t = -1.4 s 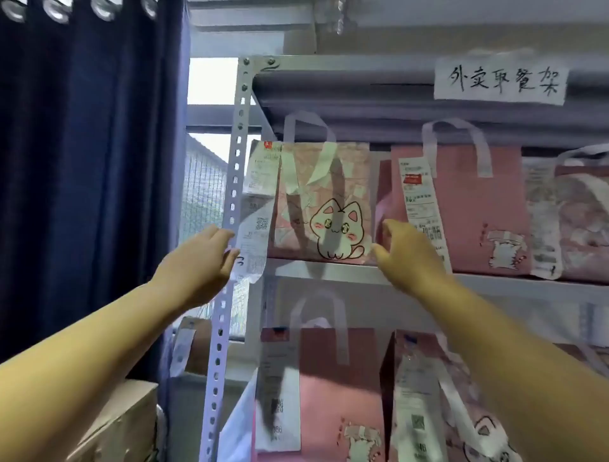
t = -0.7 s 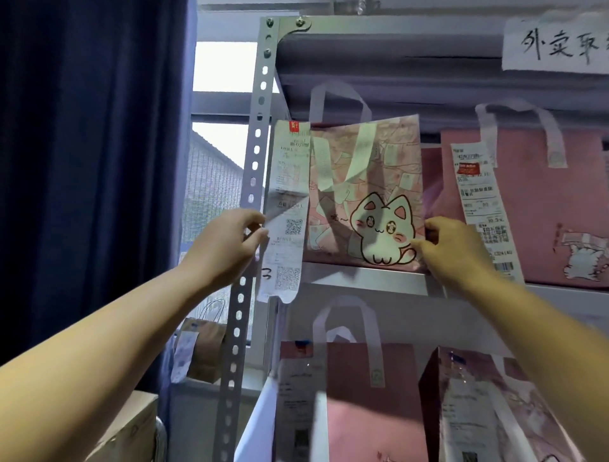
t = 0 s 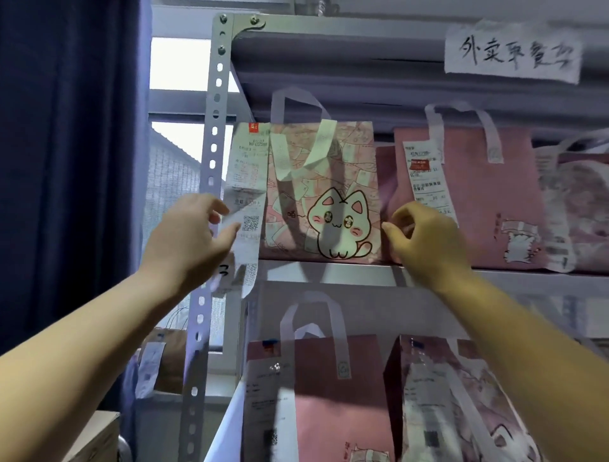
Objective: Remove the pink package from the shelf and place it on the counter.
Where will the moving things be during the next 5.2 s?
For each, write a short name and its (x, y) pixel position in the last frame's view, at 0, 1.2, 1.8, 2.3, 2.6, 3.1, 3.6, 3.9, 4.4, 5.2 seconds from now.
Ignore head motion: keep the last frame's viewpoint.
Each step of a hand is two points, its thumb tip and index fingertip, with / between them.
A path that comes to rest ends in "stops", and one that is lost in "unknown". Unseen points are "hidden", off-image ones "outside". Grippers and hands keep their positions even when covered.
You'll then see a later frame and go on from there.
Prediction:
pink cat-print bag with receipt marked 1: (580, 214) (580, 214) (580, 214) (580, 214) (580, 214) (580, 214) (588, 217) (589, 216) (595, 215) (601, 224)
left hand: (239, 217)/(227, 209) (414, 223)/(395, 228) (407, 226)/(390, 225) (490, 215)/(480, 209) (548, 235)/(537, 232) (569, 237)/(565, 223) (562, 216)/(551, 223) (577, 221)/(567, 236) (582, 230)/(572, 239) (593, 282)/(577, 290)
right hand: (384, 220)/(394, 221) (537, 239)/(534, 233) (538, 236)/(538, 230) (595, 238)/(595, 238) outside outside outside outside outside outside

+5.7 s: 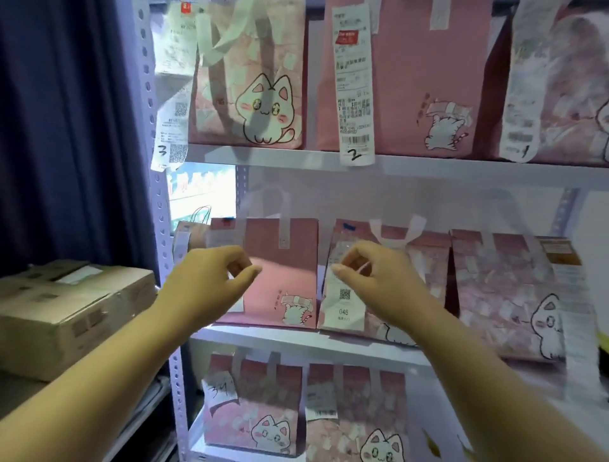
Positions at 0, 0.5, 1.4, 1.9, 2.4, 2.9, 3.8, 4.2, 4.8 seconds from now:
plain pink bag with receipt 366: (271, 271) (271, 271) (267, 270) (257, 267) stops
pink cat-print bag with receipt 046: (400, 271) (400, 271) (400, 271) (400, 271) (400, 271) (384, 278) stops
left hand: (261, 261)/(252, 271) (213, 287)/(207, 283) (207, 290)/(212, 277) (207, 286)/(203, 265) (275, 292)/(277, 284) (328, 297)/(328, 284) (327, 288)/(324, 278) (367, 294)/(366, 294) (455, 318)/(452, 318)
right hand: (332, 262)/(339, 269) (303, 285)/(315, 260) (294, 279)/(318, 257) (293, 276)/(304, 270) (364, 314)/(369, 315) (427, 323)/(441, 320) (435, 314)/(440, 304) (479, 335)/(481, 331) (600, 355)/(604, 350)

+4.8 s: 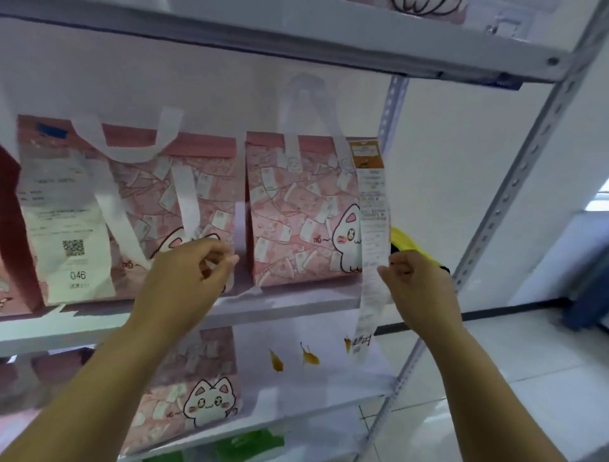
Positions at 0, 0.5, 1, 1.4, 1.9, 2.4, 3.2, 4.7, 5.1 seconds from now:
pink cat-print bag with long orange-topped receipt: (312, 210) (315, 207) (322, 207) (365, 226) (561, 376) outside outside outside outside
left hand: (233, 255)/(233, 255) (269, 260)/(262, 264) (274, 259)/(266, 254) (304, 287)/(312, 280) outside outside outside outside outside
right hand: (382, 264)/(388, 257) (385, 244)/(377, 237) (392, 243)/(389, 243) (443, 274)/(442, 265) outside outside outside outside outside

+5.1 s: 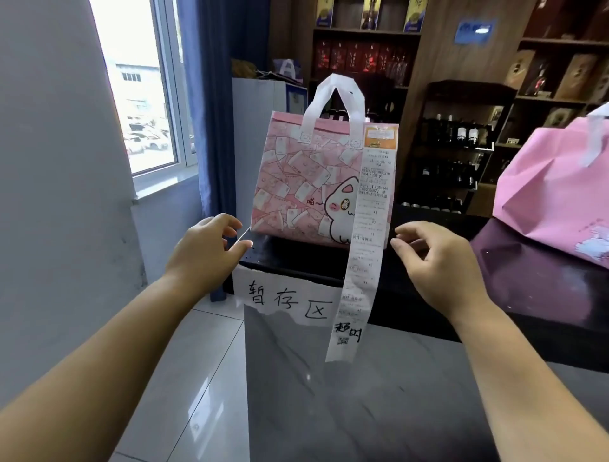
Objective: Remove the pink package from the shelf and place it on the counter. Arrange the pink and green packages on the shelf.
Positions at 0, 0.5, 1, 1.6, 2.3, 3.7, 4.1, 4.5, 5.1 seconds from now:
left hand: (252, 239)/(240, 225) (165, 405)/(154, 389) unknown
right hand: (396, 241)/(394, 233) (350, 401)/(355, 389) unknown

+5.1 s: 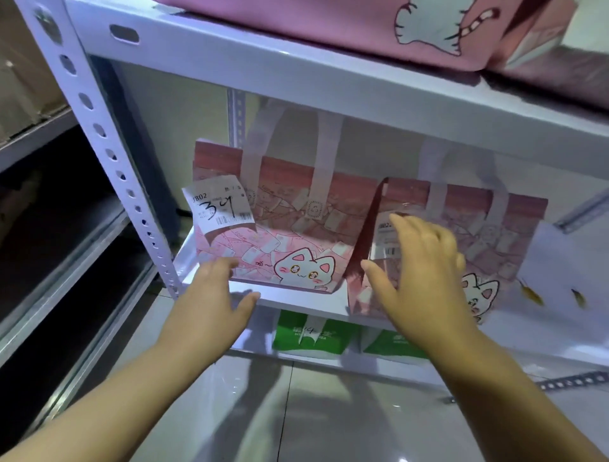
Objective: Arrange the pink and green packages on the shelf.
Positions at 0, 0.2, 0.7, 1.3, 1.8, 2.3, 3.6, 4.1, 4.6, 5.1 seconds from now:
pink cat-print bag with label J8022: (466, 248) (466, 248) (427, 250) (415, 244) (395, 231) stops
green pizza bag marked 14: (314, 333) (314, 333) (314, 333) (314, 333) (314, 333) (314, 333) (317, 319) (307, 313) stops
green pizza bag with barcode label: (395, 345) (395, 345) (395, 345) (395, 345) (395, 345) (395, 345) (395, 345) (395, 345) (395, 345) (421, 340)
left hand: (259, 287)/(239, 253) (308, 303)/(293, 271) (390, 308)/(384, 274) (393, 307)/(370, 260) (391, 333)/(373, 292) (311, 386)/(307, 369) (291, 355)/(278, 328) (338, 373)/(335, 357) (389, 374)/(387, 346) (401, 363)/(406, 338)
right hand: (362, 256)/(386, 206) (409, 294)/(426, 248) (493, 322)/(525, 287) (484, 322)/(496, 287) (494, 338)/(506, 307) (394, 390)/(400, 367) (336, 367)/(352, 339) (389, 380)/(394, 367) (439, 381)/(449, 365) (433, 370)/(448, 348)

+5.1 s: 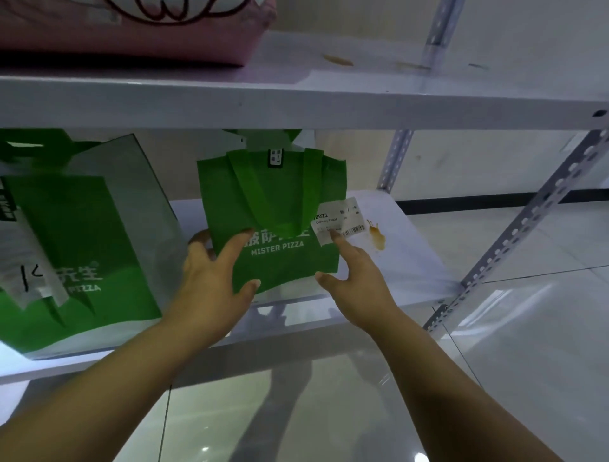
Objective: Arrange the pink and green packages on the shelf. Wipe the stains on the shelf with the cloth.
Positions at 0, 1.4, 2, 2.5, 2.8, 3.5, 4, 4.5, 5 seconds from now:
left hand: (257, 277)/(250, 227) (258, 262)/(236, 206) (184, 234)/(172, 211) unknown
right hand: (318, 268)/(334, 227) (323, 285)/(334, 242) (338, 260)/(334, 252) unknown

